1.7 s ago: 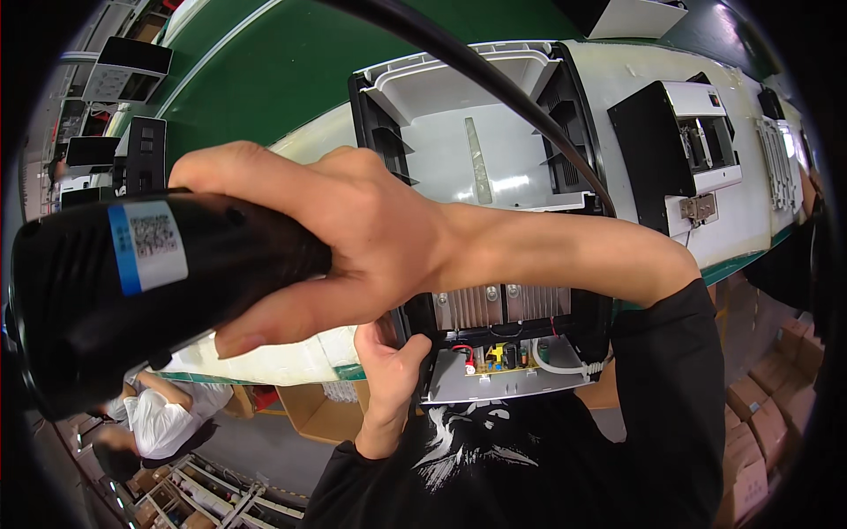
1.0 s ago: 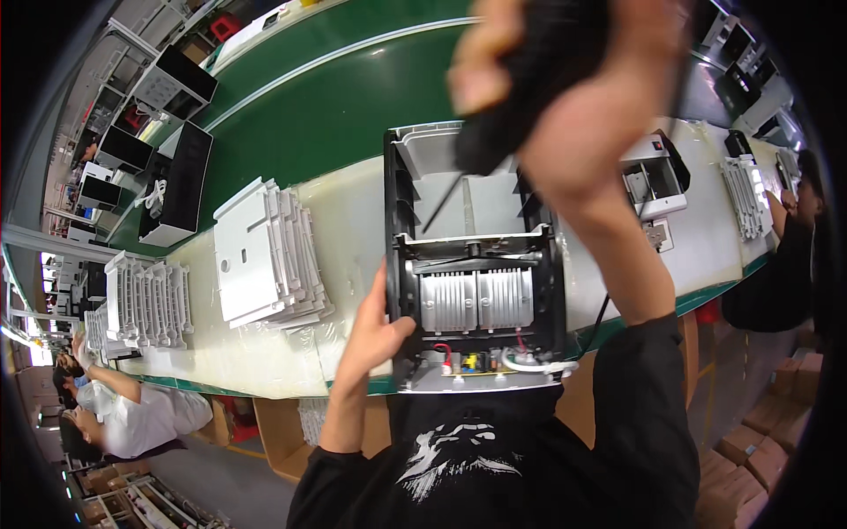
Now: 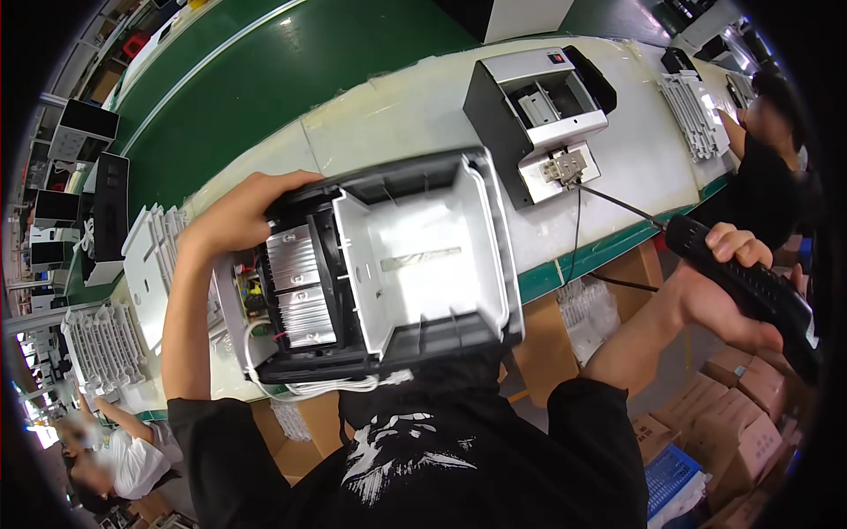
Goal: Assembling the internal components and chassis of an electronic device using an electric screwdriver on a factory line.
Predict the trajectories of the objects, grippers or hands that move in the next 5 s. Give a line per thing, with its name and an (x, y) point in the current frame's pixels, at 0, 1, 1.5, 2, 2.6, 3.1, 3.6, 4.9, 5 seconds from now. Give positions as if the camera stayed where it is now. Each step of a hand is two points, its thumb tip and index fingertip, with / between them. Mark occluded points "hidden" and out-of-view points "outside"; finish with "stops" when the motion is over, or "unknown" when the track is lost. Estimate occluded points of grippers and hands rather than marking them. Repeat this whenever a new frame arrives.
black electric screwdriver: (738, 280) (766, 253) (707, 387) (554, 433) (570, 431) (552, 427) (553, 421) (749, 253) (748, 234)
black and white device chassis: (364, 271) (353, 234) (350, 259) (355, 249) (357, 250) (354, 252) (345, 250) (355, 241) (361, 235)
left hand: (270, 223)/(321, 180) (392, 144)/(407, 143) (357, 154)/(382, 132) (280, 249)/(292, 248) (281, 253)/(294, 250) (277, 255)/(291, 253) (278, 254)/(292, 252) (291, 299)/(249, 232) (292, 287)/(261, 221)

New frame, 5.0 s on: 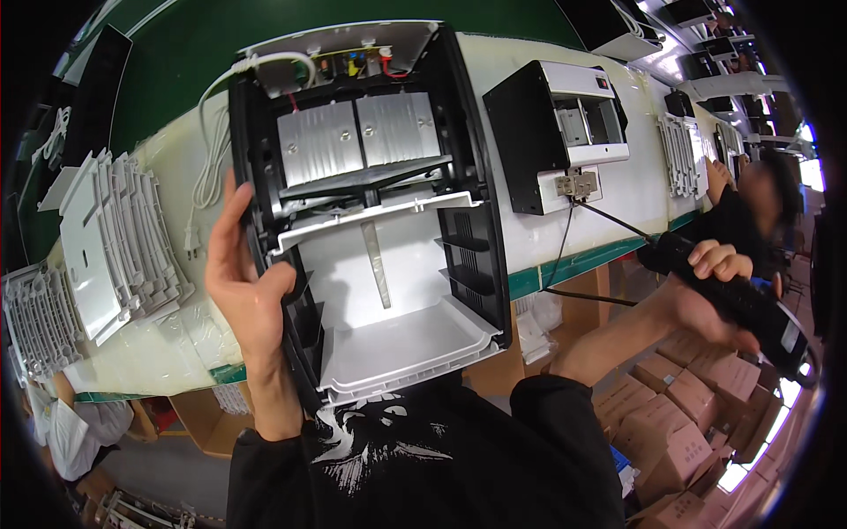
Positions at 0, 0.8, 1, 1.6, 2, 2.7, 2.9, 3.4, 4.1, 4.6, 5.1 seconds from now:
black electric screwdriver: (728, 294) (774, 335) (719, 468) (437, 513) (355, 484) (260, 454) (282, 450) (605, 502) (623, 185) (613, 168) (613, 168)
black and white device chassis: (371, 218) (387, 163) (397, 162) (392, 169) (401, 170) (407, 167) (409, 168) (402, 156) (393, 163) (388, 161) (386, 83)
left hand: (276, 270)/(246, 182) (297, 190)/(285, 140) (308, 190)/(299, 146) (311, 194)/(303, 155) (315, 193)/(309, 158) (321, 193)/(315, 162) (320, 195)/(315, 160) (318, 197)/(309, 164) (308, 206)/(304, 166) (226, 138)/(200, 114) (282, 137)/(302, 135)

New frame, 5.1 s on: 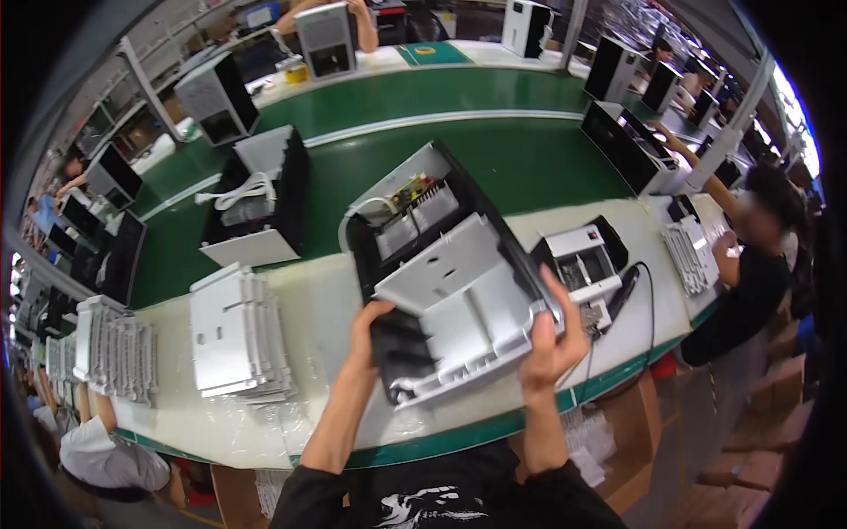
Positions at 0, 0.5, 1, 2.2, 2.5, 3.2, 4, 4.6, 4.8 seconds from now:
black and white device chassis: (447, 271) (409, 123) (392, 126) stops
left hand: (382, 301)/(393, 301) (439, 178)/(472, 170) (392, 285)/(395, 282) (376, 303)/(383, 296) (373, 303)/(382, 297) (360, 306)/(369, 299) (343, 309)/(353, 304) (332, 312)/(340, 307) (321, 312)/(329, 308)
right hand: (543, 314)/(551, 275) (355, 102)/(359, 55) (381, 122)/(373, 77) (391, 304)/(392, 290) (392, 304)/(393, 291) (378, 307)/(381, 295) (360, 309)/(362, 300) (347, 314)/(348, 303) (346, 313)/(348, 305)

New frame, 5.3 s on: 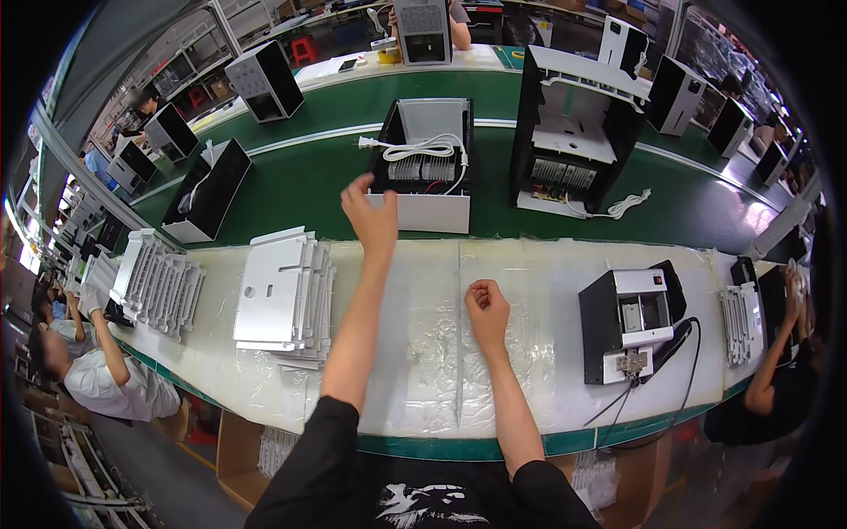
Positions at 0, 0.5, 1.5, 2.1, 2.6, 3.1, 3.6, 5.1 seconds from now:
black and white device chassis: (422, 165) (418, 167) (434, 312) (431, 348) (434, 348) stops
coiled white power cord: (420, 149) (420, 149) (420, 149) (420, 149) (420, 149) (420, 149) (409, 351) (532, 464)
left hand: (384, 190)/(365, 178) (371, 186)/(365, 189) (334, 370)/(347, 370) (314, 414)/(346, 396) (317, 416)/(350, 393) (323, 410)/(351, 392) (311, 397)/(330, 354) (472, 450)/(480, 434)
right hand: (470, 293)/(473, 289) (453, 285)/(457, 279) (463, 411)/(505, 380) (478, 261)/(484, 228) (381, 216)/(414, 218) (375, 229)/(392, 202) (395, 355)/(396, 333) (547, 486)/(532, 481)

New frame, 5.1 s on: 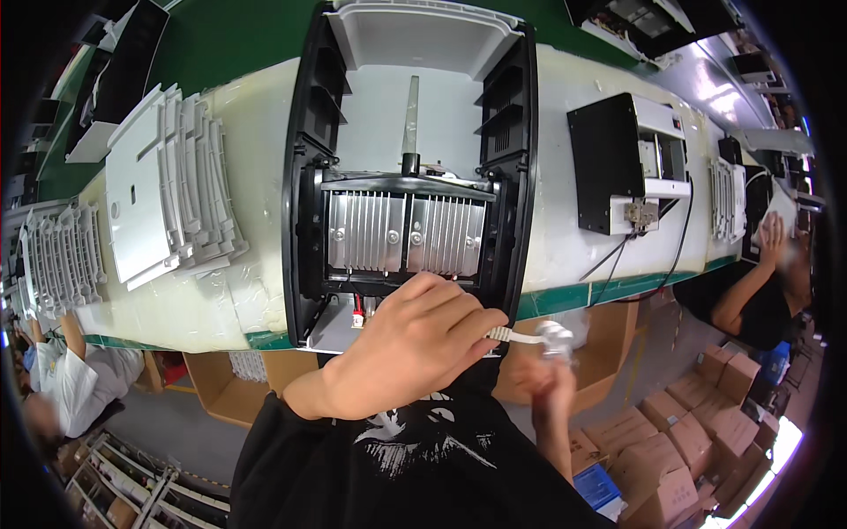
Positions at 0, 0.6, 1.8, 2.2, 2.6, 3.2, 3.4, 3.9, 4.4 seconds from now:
white plastic divider panel: (135, 192) (135, 192) (135, 192) (135, 192) (132, 186) (490, 107) (458, 129) (443, 137) (436, 140)
coiled white power cord: (553, 341) (508, 344) hidden hidden hidden (519, 316) stops
left hand: (488, 342)/(497, 318) (464, 342)/(478, 325) (323, 269)/(317, 213) (163, 187)/(104, 191) (169, 187)/(98, 176) (346, 152)/(279, 47) (316, 148)/(323, 125) (307, 163)/(307, 148) (299, 163)/(300, 152)
right hand: (556, 354)/(537, 346) (496, 353)/(514, 338) (531, 289)/(533, 243) (546, 278)/(542, 247) (571, 260)/(573, 223) (576, 190)/(606, 134) (539, 180)/(571, 131) (506, 166)/(530, 112) (502, 163)/(517, 136)

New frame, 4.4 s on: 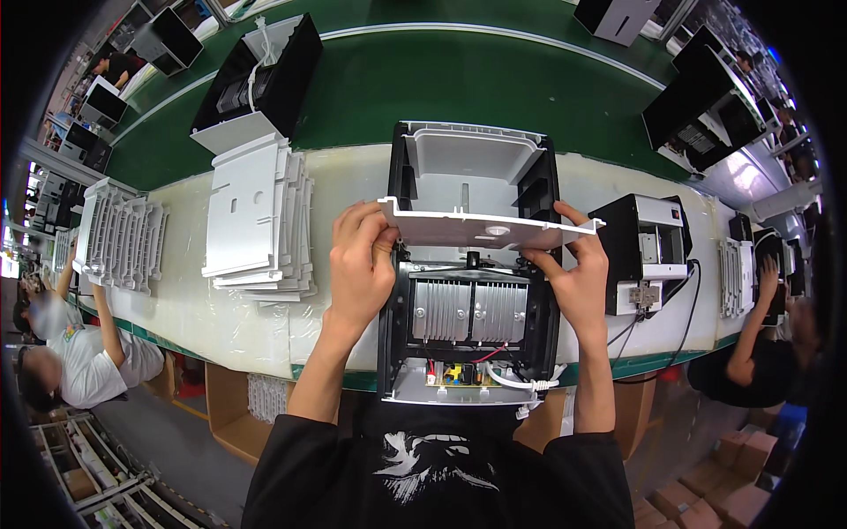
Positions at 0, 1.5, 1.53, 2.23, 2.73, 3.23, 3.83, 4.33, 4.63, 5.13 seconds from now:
black electric screwdriver: (679, 283) (682, 279) (681, 289) (754, 386) (751, 385) (754, 232) hidden (644, 482) (645, 475) (646, 459)
black and white device chassis: (471, 264) (471, 264) (471, 264) (481, 258) (480, 253) (484, 252) (488, 255) stops
left hand: (384, 230)/(387, 223) (440, 260)/(462, 237) (425, 262)/(445, 234) (402, 309)/(398, 247) (404, 306)/(404, 247) (408, 300)/(409, 245) (418, 295)/(421, 251) (421, 297)/(425, 256) (420, 297)/(423, 258) (419, 300)/(420, 267)
right hand: (533, 253)/(546, 233) (674, 281)/(679, 289) (681, 284)/(682, 289) (769, 441)/(795, 363) (768, 427)/(783, 354) (774, 220)/(749, 209) unknown

